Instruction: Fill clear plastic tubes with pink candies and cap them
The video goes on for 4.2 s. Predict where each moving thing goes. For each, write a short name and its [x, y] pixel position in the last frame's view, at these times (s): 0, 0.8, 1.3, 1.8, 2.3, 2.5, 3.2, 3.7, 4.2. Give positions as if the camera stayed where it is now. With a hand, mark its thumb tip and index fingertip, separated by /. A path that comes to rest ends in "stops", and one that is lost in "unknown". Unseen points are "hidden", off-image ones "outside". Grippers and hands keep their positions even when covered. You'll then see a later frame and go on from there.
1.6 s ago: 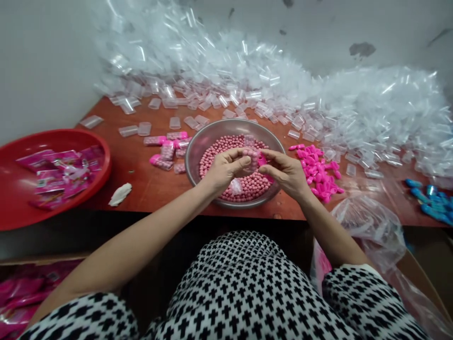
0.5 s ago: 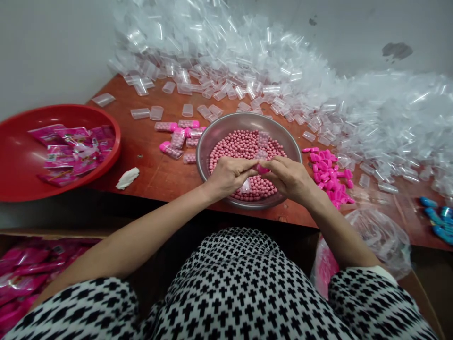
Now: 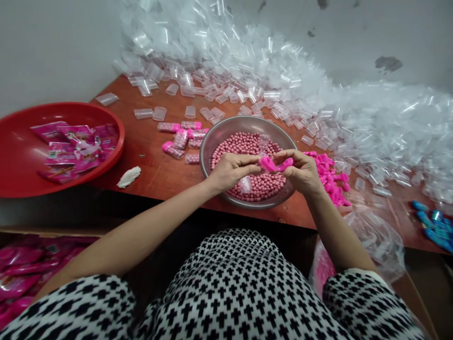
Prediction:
clear plastic tube: [256, 163] [254, 156] [180, 141] stops
pink flip cap: [271, 164] [264, 154] [170, 136] stops
clear plastic tube: [245, 185] [245, 185] [245, 185] [258, 177] [272, 169] [279, 165] [274, 170] [267, 165] [267, 160]
pink flip cap: hidden hidden hidden hidden hidden [323, 183] [284, 161] [274, 159] [276, 154]
left hand: [264, 170]/[269, 163] [256, 160]/[261, 157] [245, 160]/[234, 159] [258, 177]/[251, 172] [268, 174]/[267, 176] [281, 170]/[277, 163] [279, 175]/[282, 171] [276, 170]/[277, 167] [271, 169]/[277, 165]
right hand: [280, 172]/[274, 157] [265, 147]/[253, 157] [285, 154]/[280, 152] [346, 170]/[341, 168] [315, 186]/[321, 187] [320, 187]/[321, 183] [289, 175]/[281, 169] [280, 177]/[272, 166] [276, 168]/[271, 161]

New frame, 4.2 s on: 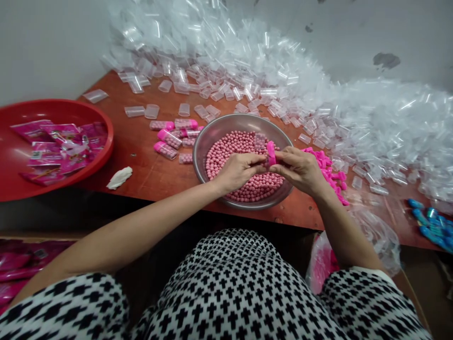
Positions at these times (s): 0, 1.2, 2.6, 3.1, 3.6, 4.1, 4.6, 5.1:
clear plastic tube: [262, 161] [261, 169] [190, 120] [186, 141] stops
pink flip cap: [271, 154] [268, 165] [196, 109] hidden hidden hidden hidden hidden
clear plastic tube: [255, 158] [255, 158] [255, 158] [252, 157] [276, 151] [269, 149] [275, 156] [281, 164]
left hand: [267, 169]/[272, 165] [268, 174]/[268, 178] [204, 113]/[200, 105] [253, 165]/[246, 162] [280, 157]/[277, 148] [273, 142]/[267, 138] [261, 170]/[259, 174] [285, 165]/[282, 158]
right hand: [271, 168]/[266, 161] [263, 181]/[252, 148] [304, 159]/[310, 143] [285, 167]/[283, 160] [278, 157]/[274, 147] [301, 162]/[295, 161] [310, 176]/[309, 174] [312, 168]/[308, 163]

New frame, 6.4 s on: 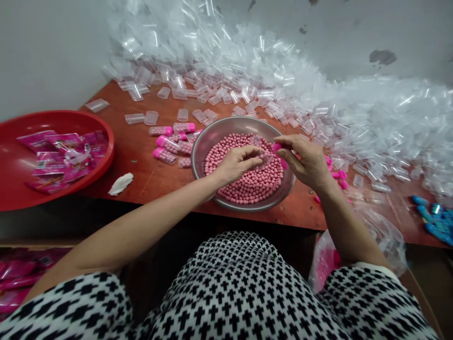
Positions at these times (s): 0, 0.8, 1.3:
clear plastic tube: [264, 157] [256, 157] [254, 150]
pink flip cap: [279, 154] [264, 156] [267, 139]
left hand: [267, 161]/[268, 156] [261, 164]/[267, 160] [259, 146]/[259, 142]
right hand: [277, 153]/[270, 144] [267, 163]/[260, 158] [288, 152]/[279, 136]

